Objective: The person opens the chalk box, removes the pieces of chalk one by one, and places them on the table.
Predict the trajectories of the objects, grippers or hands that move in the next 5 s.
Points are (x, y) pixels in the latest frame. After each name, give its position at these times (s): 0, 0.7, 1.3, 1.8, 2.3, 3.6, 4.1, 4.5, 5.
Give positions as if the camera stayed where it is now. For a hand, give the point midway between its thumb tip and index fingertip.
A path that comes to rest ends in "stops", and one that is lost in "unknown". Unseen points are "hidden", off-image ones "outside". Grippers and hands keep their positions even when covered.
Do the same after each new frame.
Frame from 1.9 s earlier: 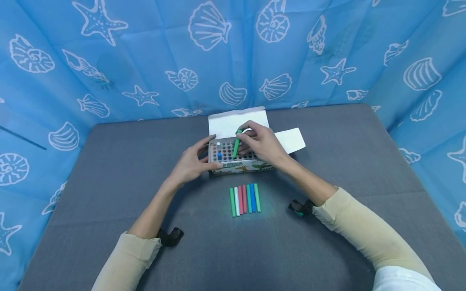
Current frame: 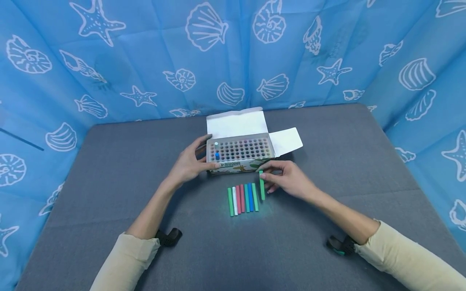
green chalk stick: (262, 186) (261, 196) stops
right hand: (264, 174) (263, 184) (265, 182) (258, 174) (250, 159) (225, 142) (221, 144) (220, 144) (221, 141)

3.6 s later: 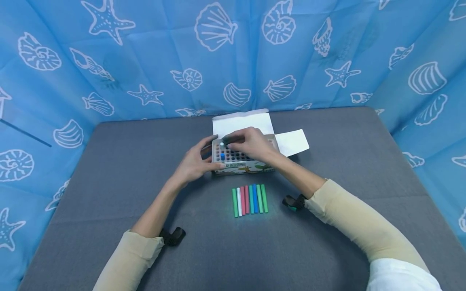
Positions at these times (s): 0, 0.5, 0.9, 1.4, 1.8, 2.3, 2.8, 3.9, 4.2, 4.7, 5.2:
white chalk stick: (222, 145) (222, 145) (222, 145) (224, 142) (224, 143) (231, 138) (247, 143) (268, 177) (271, 188) (270, 195) (268, 197)
right hand: (231, 143) (227, 145) (226, 145) (227, 141) (228, 140) (237, 134) (251, 131) (271, 165) (273, 175) (274, 182) (275, 183)

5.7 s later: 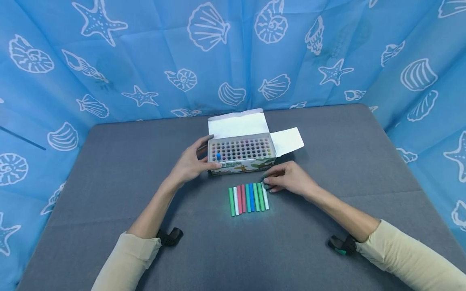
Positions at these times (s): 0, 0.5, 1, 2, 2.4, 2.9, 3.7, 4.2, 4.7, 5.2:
blue chalk stick: (218, 157) (218, 157) (218, 157) (218, 157) (218, 157) (218, 154) (221, 150) (231, 142) (247, 155) (261, 165)
right hand: (268, 179) (261, 166) (247, 154) (224, 152) (221, 158) (222, 157) (227, 146) (237, 137) (252, 146) (265, 155)

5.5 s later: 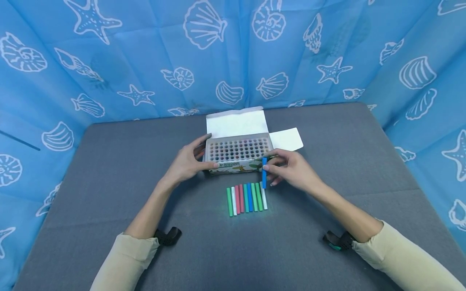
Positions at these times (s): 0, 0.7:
blue chalk stick: (264, 173) (270, 188)
right hand: (268, 164) (272, 178)

